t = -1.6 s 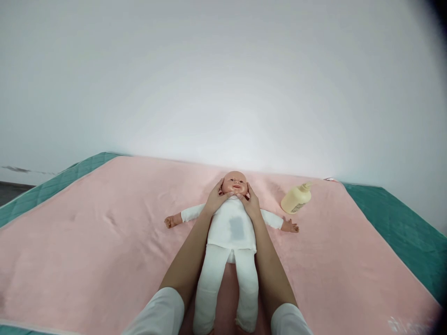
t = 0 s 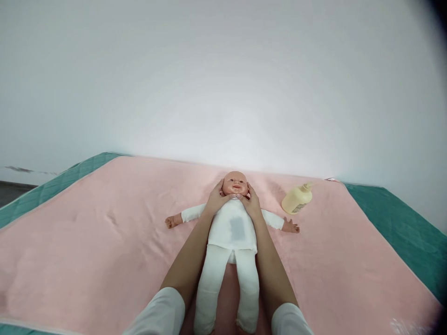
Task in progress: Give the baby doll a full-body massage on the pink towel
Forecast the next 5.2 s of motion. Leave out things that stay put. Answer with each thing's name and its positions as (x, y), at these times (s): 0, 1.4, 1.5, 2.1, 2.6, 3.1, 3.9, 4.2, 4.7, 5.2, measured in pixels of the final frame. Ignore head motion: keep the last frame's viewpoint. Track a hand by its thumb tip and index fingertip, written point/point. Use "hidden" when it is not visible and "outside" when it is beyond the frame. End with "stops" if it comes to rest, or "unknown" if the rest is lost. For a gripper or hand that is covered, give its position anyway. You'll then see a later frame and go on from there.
left hand: (235, 194)/(225, 178) (230, 190)/(226, 179) (231, 191)/(226, 179) (235, 194)/(225, 178) (234, 193)/(225, 179) (231, 190)/(225, 178) (227, 186)/(226, 179) (233, 190)/(225, 179) stops
right hand: (237, 194)/(246, 182) (244, 191)/(248, 182) (244, 191)/(247, 182) (237, 193)/(247, 181) (239, 193)/(247, 182) (242, 192)/(247, 182) (247, 190)/(246, 182) (241, 192)/(247, 182) (238, 194)/(246, 182) (241, 192)/(247, 182)

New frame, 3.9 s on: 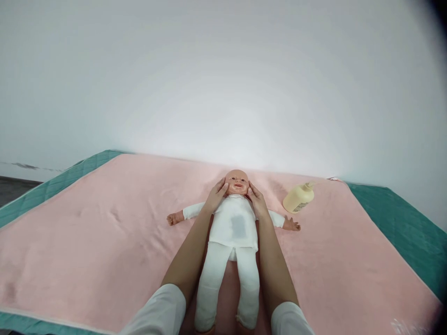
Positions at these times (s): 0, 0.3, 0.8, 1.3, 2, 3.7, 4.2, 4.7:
left hand: (228, 184)/(227, 177) (235, 188)/(226, 177) (237, 192)/(227, 177) (234, 190)/(226, 178) (231, 188)/(227, 177) (217, 178)/(217, 172) (220, 187)/(219, 179) (239, 223)/(237, 203)
right hand: (248, 188)/(248, 180) (242, 190)/(248, 180) (239, 192)/(248, 180) (243, 190)/(248, 180) (247, 189)/(248, 180) (248, 187)/(250, 179) (256, 192)/(258, 183) (239, 223)/(241, 205)

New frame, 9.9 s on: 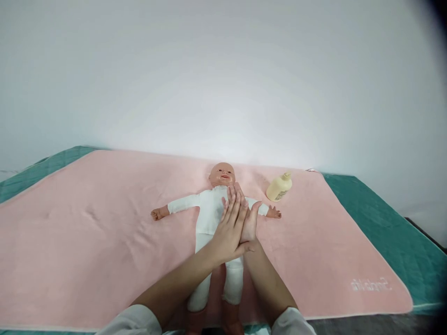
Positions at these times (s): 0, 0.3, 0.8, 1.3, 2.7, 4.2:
left hand: (255, 246)/(246, 202) (236, 233)/(241, 203) (234, 223)/(227, 220) (229, 216)/(220, 218) (217, 212)/(222, 200) (227, 225)/(233, 211)

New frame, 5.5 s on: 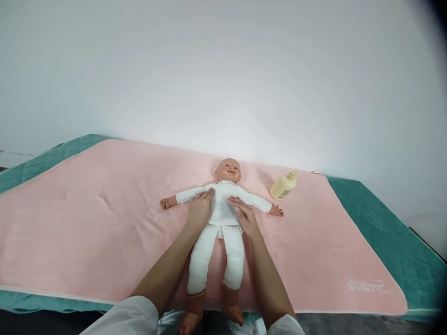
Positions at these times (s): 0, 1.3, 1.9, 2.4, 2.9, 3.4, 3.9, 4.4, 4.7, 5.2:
left hand: (209, 199)/(215, 191) (208, 200)/(216, 191) (208, 200)/(216, 191) (228, 217)/(233, 209) (230, 218)/(239, 214) (229, 211)/(233, 197) (221, 202)/(222, 189) (210, 198)/(217, 190) (205, 201)/(216, 191) (207, 201)/(217, 191)
right hand: (238, 208)/(228, 202) (225, 206)/(227, 191) (231, 203)/(237, 192) (244, 201)/(246, 194) (243, 201)/(243, 195) (243, 202)/(242, 196) (242, 202)/(242, 196) (241, 203)/(235, 197) (231, 214)/(221, 215) (226, 213)/(221, 201)

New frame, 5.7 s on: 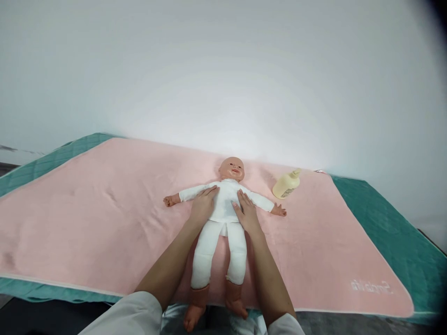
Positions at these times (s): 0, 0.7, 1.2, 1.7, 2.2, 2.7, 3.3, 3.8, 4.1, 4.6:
left hand: (209, 199)/(219, 189) (231, 212)/(235, 213) (231, 215)/(236, 211) (230, 209)/(232, 193) (223, 200)/(222, 186) (215, 194)/(218, 185) stops
right hand: (234, 203)/(236, 191) (243, 200)/(242, 195) (243, 201)/(241, 194) (242, 201)/(241, 194) (242, 201)/(240, 194) (248, 200)/(246, 192) (222, 220)/(214, 211) (224, 207)/(222, 192) (225, 203)/(230, 188) (231, 203)/(241, 192)

